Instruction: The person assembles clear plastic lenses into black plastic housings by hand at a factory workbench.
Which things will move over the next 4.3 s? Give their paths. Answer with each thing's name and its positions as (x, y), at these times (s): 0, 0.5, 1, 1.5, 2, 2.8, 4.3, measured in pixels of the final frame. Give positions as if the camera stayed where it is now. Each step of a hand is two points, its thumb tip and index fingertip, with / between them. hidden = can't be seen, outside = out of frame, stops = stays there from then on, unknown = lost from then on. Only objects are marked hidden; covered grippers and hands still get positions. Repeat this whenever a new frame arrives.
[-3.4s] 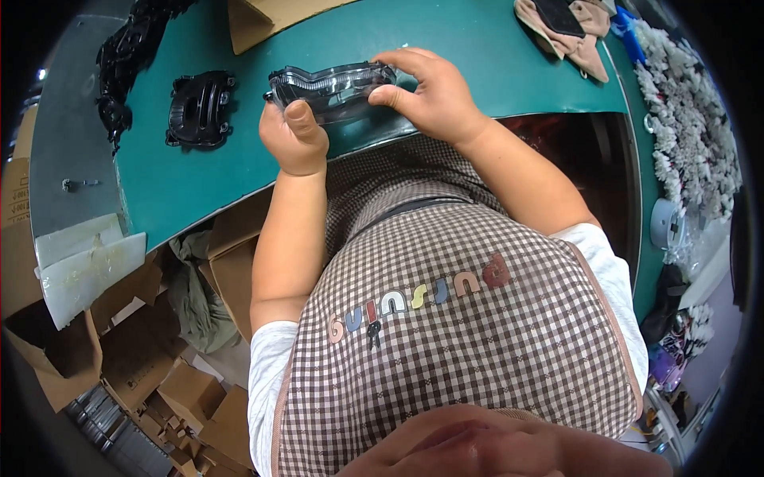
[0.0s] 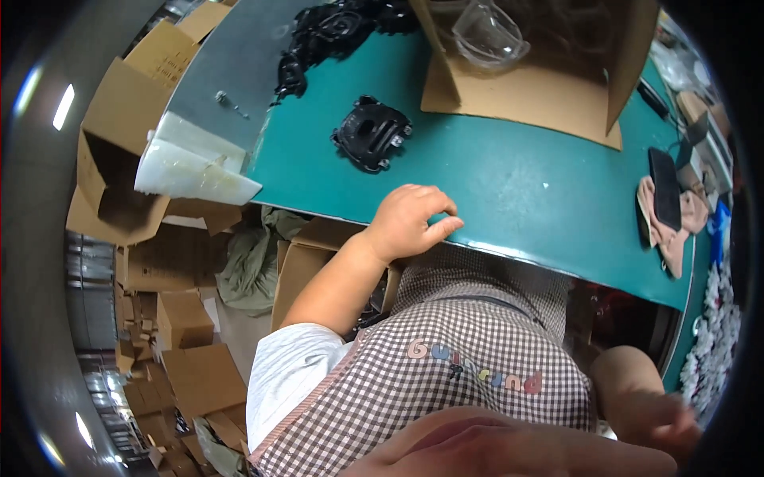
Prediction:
black plastic housing: (371, 134) (371, 134) (371, 134) (371, 134) (371, 134) (371, 134) (484, 121)
clear plastic lens: hidden hidden hidden (455, 7) (588, 141) (346, 207) (398, 215)
left hand: (456, 225)/(450, 216) (502, 146)/(491, 136) (488, 39)/(468, 21) (479, 13)/outside (542, 203)/(563, 159) (377, 232)/(311, 180) (429, 263)/(367, 170)

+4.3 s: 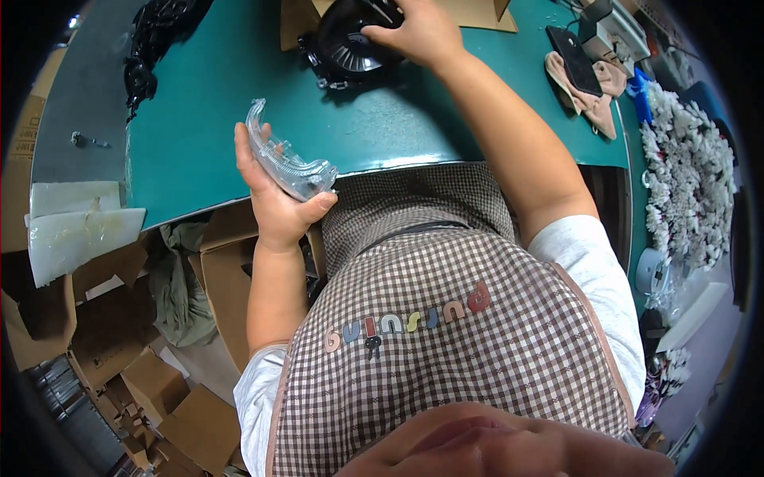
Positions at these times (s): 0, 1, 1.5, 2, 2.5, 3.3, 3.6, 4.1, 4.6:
black plastic housing: (358, 36) (408, 148) (398, 176) (416, 165) (389, 140) (360, 114) (274, 204) hidden hidden
black plastic housing: (328, 66) (328, 66) (328, 66) (328, 66) (328, 66) (328, 66) (328, 66) (346, 49) (405, 50)
clear plastic lens: (286, 161) (394, 157) (391, 184) (412, 172) (386, 150) (355, 122) (276, 211) hidden hidden
left hand: (342, 201)/(237, 126) (423, 219)/(426, 138) (408, 200)/(369, 166) (430, 207)/(407, 131) (386, 168)/(364, 128) (261, 148)/(321, 102) (226, 223)/(237, 173) (249, 239)/(247, 233) (341, 23)/(337, 14)
right hand: (378, 30)/(387, 5) (397, 193)/(382, 141) (401, 223)/(392, 157) (416, 199)/(414, 165) (425, 147)/(417, 127) (430, 105)/(411, 109) (393, 146)/(378, 123) (317, 82)/(326, 44) (401, 91)/(391, 36)

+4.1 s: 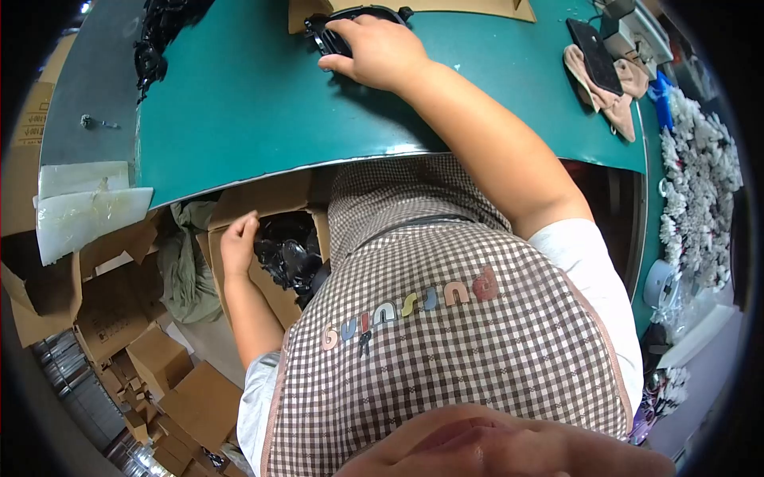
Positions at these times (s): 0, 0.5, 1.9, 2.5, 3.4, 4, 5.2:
black plastic housing: (352, 32) (413, 37) (467, 110) (440, 153) (393, 120) (373, 96) hidden
clear plastic lens: hidden outside (426, 112) (420, 157) (385, 125) (365, 100) hidden
left hand: (254, 221)/(253, 215) (346, 6)/outside (437, 180)/(437, 53) (430, 148)/(404, 122) (395, 148)/(364, 105) (338, 104)/(341, 93) (236, 168)/(244, 158)
right hand: (322, 65)/(333, 27) (410, 76)/(400, 19) (468, 90)/(433, 81) (423, 208)/(415, 155) (430, 129)/(426, 107) (403, 113)/(416, 73) (391, 81)/(388, 71)

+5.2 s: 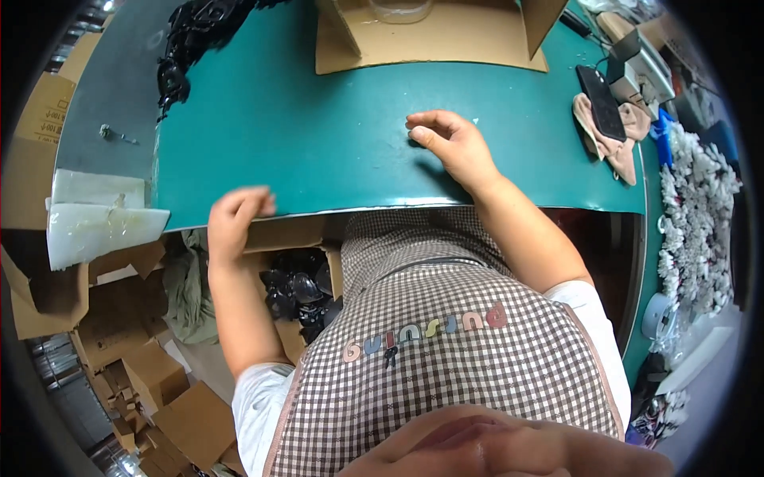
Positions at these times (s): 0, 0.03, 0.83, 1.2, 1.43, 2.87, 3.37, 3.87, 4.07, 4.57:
black plastic housing: hidden hidden (219, 3) (232, 12) (254, 35) (465, 93) (446, 91) (463, 132) (454, 130) (434, 156)
clear plastic lens: (400, 10) (400, 10) (400, 10) (400, 10) (400, 10) outside (360, 96) (454, 145) (449, 143) (421, 163)
left hand: (259, 204)/(266, 195) (271, 181)/(279, 169) (241, 3)/(210, 1) (244, 26)/(236, 7) (259, 62)/(258, 32) (404, 20)/(396, 14) (342, 75)/(339, 70) (457, 197)/(437, 96) (462, 199)/(433, 99) (452, 227)/(438, 139)
right hand: (414, 132)/(410, 120) (413, 132)/(410, 121) (429, 143)/(425, 146) (435, 140)/(429, 142) (432, 137)/(428, 141) (452, 107)/(453, 92) (433, 101)/(408, 95) (468, 144)/(443, 109) (462, 139)/(444, 117) (421, 200)/(415, 150)

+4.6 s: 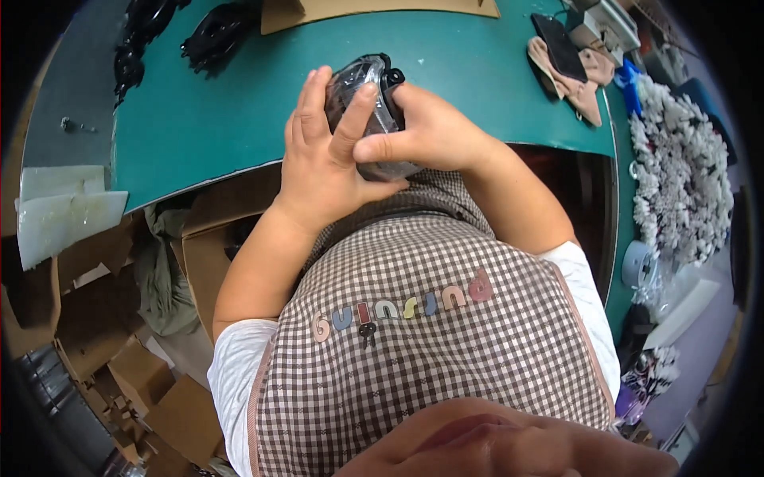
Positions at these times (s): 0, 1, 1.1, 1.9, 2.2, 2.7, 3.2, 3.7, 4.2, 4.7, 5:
black plastic housing: (375, 107) (377, 118) (363, 106) (326, 96) (319, 83) (368, 107) (223, 194) hidden hidden hidden hidden
clear plastic lens: (362, 116) (373, 125) (358, 110) (321, 102) (301, 95) (363, 116) (226, 201) hidden hidden hidden hidden
black plastic housing: (220, 36) (220, 36) (220, 36) (220, 36) (220, 36) (220, 36) (220, 36) (220, 36) (216, 15) (423, 12) (402, 21)
left hand: (402, 182)/(374, 85) (390, 149)/(354, 87) (361, 129)/(337, 95) (258, 114)/(280, 91) (199, 130)/(279, 62) (344, 107)/(341, 101) (166, 190)/(177, 180) (185, 130)/(185, 127) (235, 27)/(207, 24) (421, 14)/outside outside
right hand: (362, 153)/(357, 105) (375, 153)/(378, 116) (382, 122)/(382, 76) (377, 98)/(383, 53) (389, 97)/(361, 69) (380, 120)/(375, 99) (382, 107)/(375, 82) (373, 87)/(370, 82) (378, 84)/(372, 85) (444, 20)/(423, 19) (420, 29)/(410, 25)

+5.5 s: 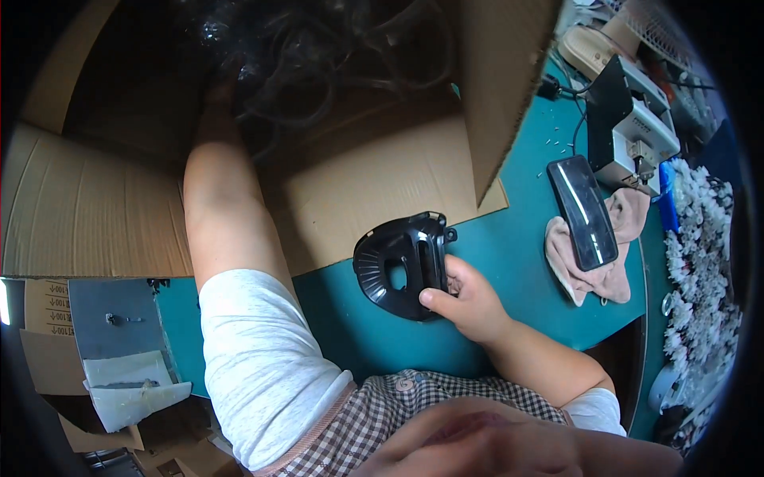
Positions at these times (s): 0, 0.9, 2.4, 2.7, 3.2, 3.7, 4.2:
black plastic housing: (402, 267) (404, 266) (410, 423) (387, 433) (382, 459) (349, 382) (345, 376)
clear plastic lens: hidden (281, 168) (380, 441) (378, 431) (378, 451) (345, 381) (340, 376)
black smartphone: (583, 211) (583, 211) (583, 211) (583, 211) (583, 211) (577, 193) (577, 190)
left hand: (245, 64)/(221, 69) (252, 180)/(258, 173) (407, 457)/(355, 433) (419, 443)/(382, 442) (366, 474)/(352, 434) (285, 370)/(316, 346) (279, 363)/(313, 339)
right hand: (420, 297)/(415, 272) (429, 274)/(418, 258) (395, 421)/(378, 400) (378, 453)/(370, 409) (393, 471)/(382, 438) (571, 205)/(598, 181) (567, 218)/(596, 199)

